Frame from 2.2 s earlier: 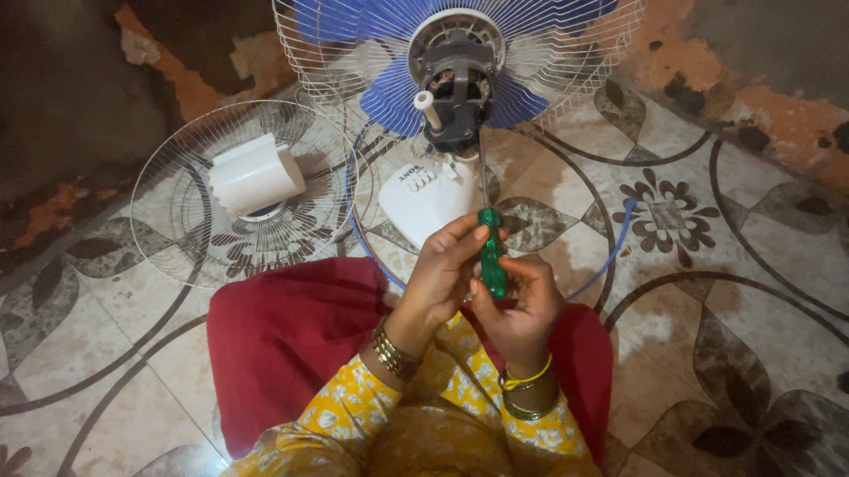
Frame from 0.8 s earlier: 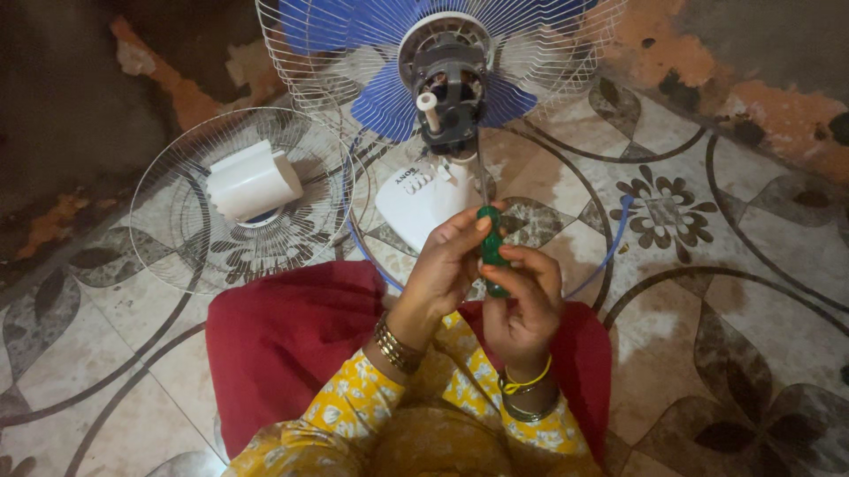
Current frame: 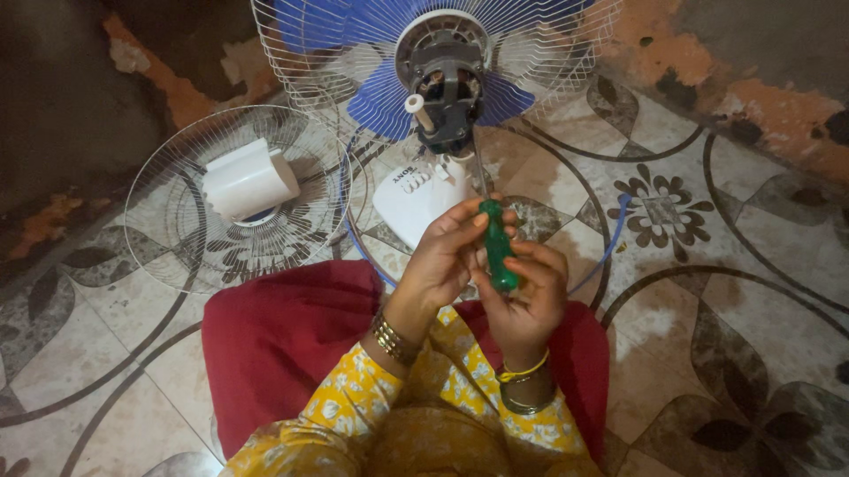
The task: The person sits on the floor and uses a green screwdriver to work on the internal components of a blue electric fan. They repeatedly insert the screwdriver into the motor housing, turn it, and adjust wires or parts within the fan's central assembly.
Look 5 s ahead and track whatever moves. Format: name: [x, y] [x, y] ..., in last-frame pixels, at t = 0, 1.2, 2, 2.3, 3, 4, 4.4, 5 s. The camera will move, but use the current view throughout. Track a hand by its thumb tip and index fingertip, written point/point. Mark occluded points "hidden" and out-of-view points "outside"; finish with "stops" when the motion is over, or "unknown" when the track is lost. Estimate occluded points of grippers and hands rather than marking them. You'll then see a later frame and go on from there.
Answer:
right hand: [471, 268]/[512, 252] [464, 280]/[493, 261] [474, 275]/[495, 257] [466, 281]/[494, 263] [479, 277]/[497, 261] stops

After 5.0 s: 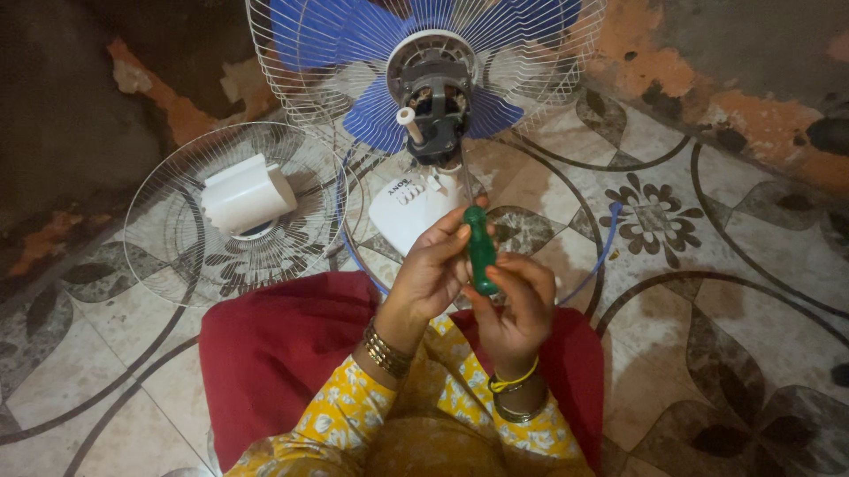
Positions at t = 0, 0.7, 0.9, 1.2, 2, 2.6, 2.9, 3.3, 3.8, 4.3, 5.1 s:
green-handled screwdriver: [478, 233] [475, 232] [475, 231] [475, 233] [477, 235] [474, 237] [469, 237] [471, 235] [475, 241] [479, 244] [468, 261]
left hand: [463, 229]/[482, 203] [465, 228]/[480, 202] [463, 225]/[478, 203] [467, 230]/[480, 205] [468, 236]/[481, 212] [472, 237]/[474, 218] [461, 232]/[475, 218] [462, 235]/[473, 217] [470, 241]/[482, 214] [478, 246]/[492, 214] [465, 266]/[486, 234]
right hand: [464, 282]/[491, 267] [458, 283]/[493, 263] [464, 282]/[488, 267] [463, 285]/[489, 269] [462, 287]/[479, 265] [453, 293]/[487, 270] [451, 296]/[482, 270] [458, 293]/[478, 266] [463, 292]/[484, 282] [471, 300]/[496, 287] [444, 313]/[468, 303]

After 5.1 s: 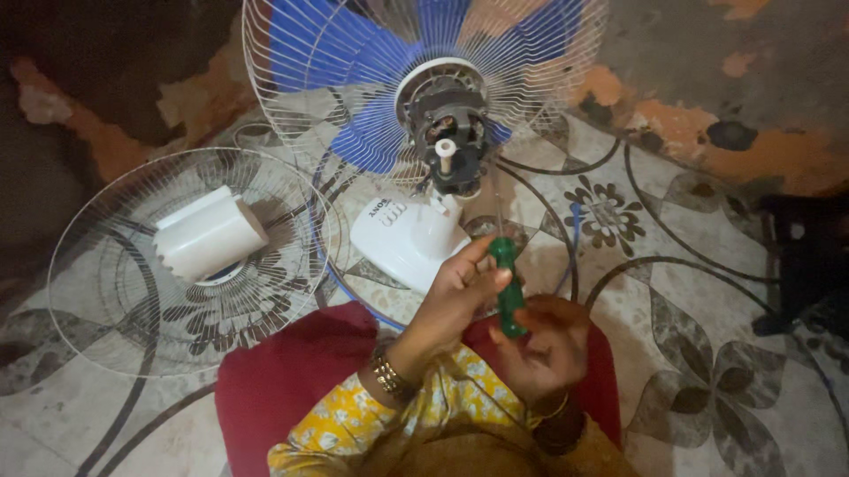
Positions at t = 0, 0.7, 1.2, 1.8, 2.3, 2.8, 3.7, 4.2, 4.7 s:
green-handled screwdriver: [505, 269] [495, 241] [481, 251] [497, 243] [508, 233] [510, 238] [509, 237] [512, 233] [512, 227]
left hand: [504, 274]/[511, 242] [484, 244]/[491, 216] [475, 246]/[491, 221] [493, 255]/[499, 213] [500, 262]/[489, 203] [502, 266]/[498, 210] [502, 268]/[494, 207] [506, 267]/[493, 200] [506, 262]/[499, 206]
right hand: [490, 322]/[520, 308] [500, 295]/[508, 274] [463, 314]/[484, 289] [494, 304]/[513, 283] [496, 285]/[538, 263] [495, 289]/[536, 275] [500, 284]/[540, 270] [504, 282]/[540, 268] [512, 282]/[520, 266]

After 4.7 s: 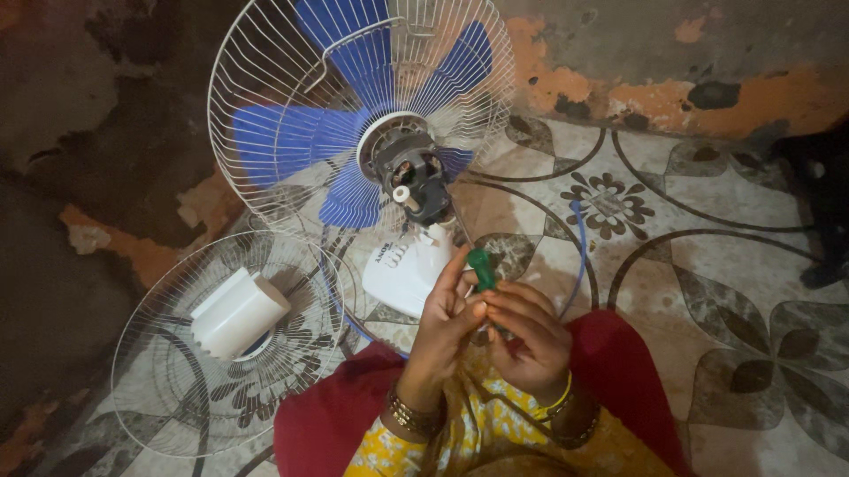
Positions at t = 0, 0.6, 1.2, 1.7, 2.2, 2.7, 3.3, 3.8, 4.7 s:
green-handled screwdriver: [480, 268] [524, 252] [513, 267] [508, 283] [480, 300] [459, 276] [453, 270] [472, 242] [482, 236]
left hand: [483, 303]/[469, 247] [500, 319]/[484, 256] [510, 338]/[497, 263] [510, 333]/[486, 262] [519, 353]/[466, 271] [493, 342]/[442, 256] [483, 331]/[436, 247] [460, 269]/[455, 221] [463, 229]/[465, 211]
right hand: [491, 323]/[492, 306] [524, 269]/[547, 253] [510, 287]/[527, 283] [498, 295]/[516, 277] [471, 326]/[484, 308] [449, 311]/[459, 295] [446, 302]/[451, 286] [458, 264]/[469, 243] [468, 248]/[486, 220]

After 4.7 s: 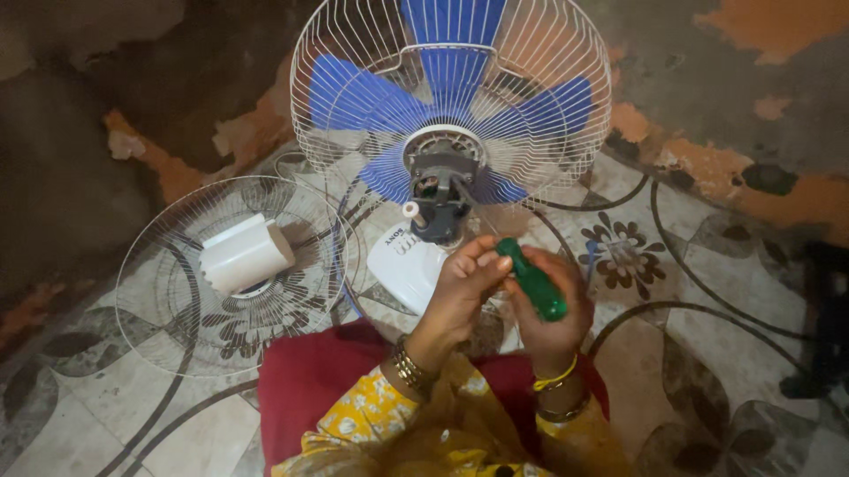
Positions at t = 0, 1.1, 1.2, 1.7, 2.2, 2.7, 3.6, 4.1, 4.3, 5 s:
green-handled screwdriver: [523, 269] [448, 56] [448, 56] [445, 23] [467, 30] [478, 59] [471, 58] [497, 75] [499, 79] [490, 102]
left hand: [506, 255]/[511, 238] [422, 165]/[422, 142] [427, 149]/[424, 123] [470, 71]/[436, 28] [463, 77]/[458, 40] [471, 92]/[464, 57] [473, 102]/[464, 84] [489, 114]/[483, 89] [490, 114]/[486, 92] [482, 139]/[477, 122]
right hand: [509, 277]/[535, 259] [457, 57]/outside [453, 39]/outside [440, 21]/outside [485, 26]/outside [488, 41]/outside [438, 55]/[468, 7] [485, 62]/[481, 24] [484, 70]/[483, 38] [474, 92]/[473, 62]

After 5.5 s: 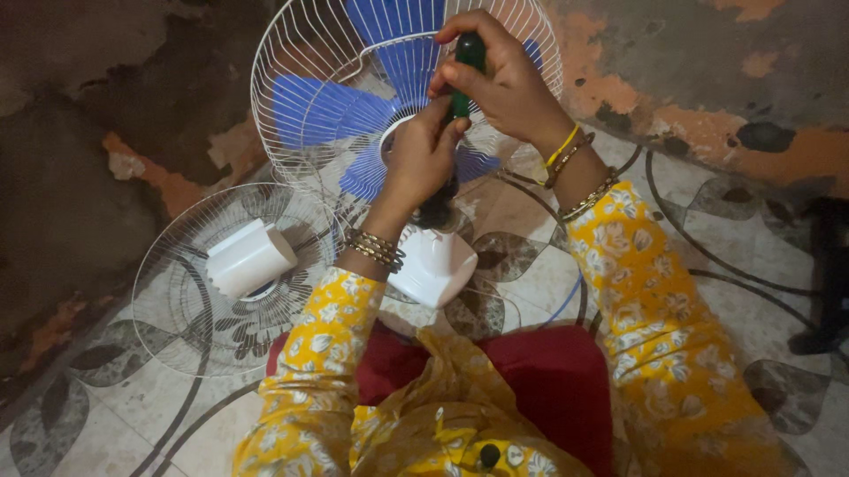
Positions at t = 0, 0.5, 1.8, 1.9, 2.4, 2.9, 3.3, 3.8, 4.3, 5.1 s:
green-handled screwdriver: [464, 83] [460, 89] [426, 124] [432, 125] [465, 120] [458, 124] [465, 125] [463, 121] [467, 135] [442, 126]
left hand: [464, 123]/[455, 108] [463, 130]/[450, 106] [428, 163]/[431, 129] [437, 168]/[438, 136] [457, 162]/[464, 127] [459, 165]/[465, 135] [449, 173]/[452, 141] [424, 200]/[417, 173] [415, 201]/[408, 177] [408, 204]/[405, 185]
right hand: [445, 72]/[442, 41] [445, 85]/[433, 39] [408, 133]/[384, 84] [416, 133]/[403, 87] [464, 124]/[449, 75] [464, 127]/[456, 74] [449, 129]/[464, 63] [454, 98]/[469, 57] [453, 106]/[487, 81] [439, 112]/[463, 71]

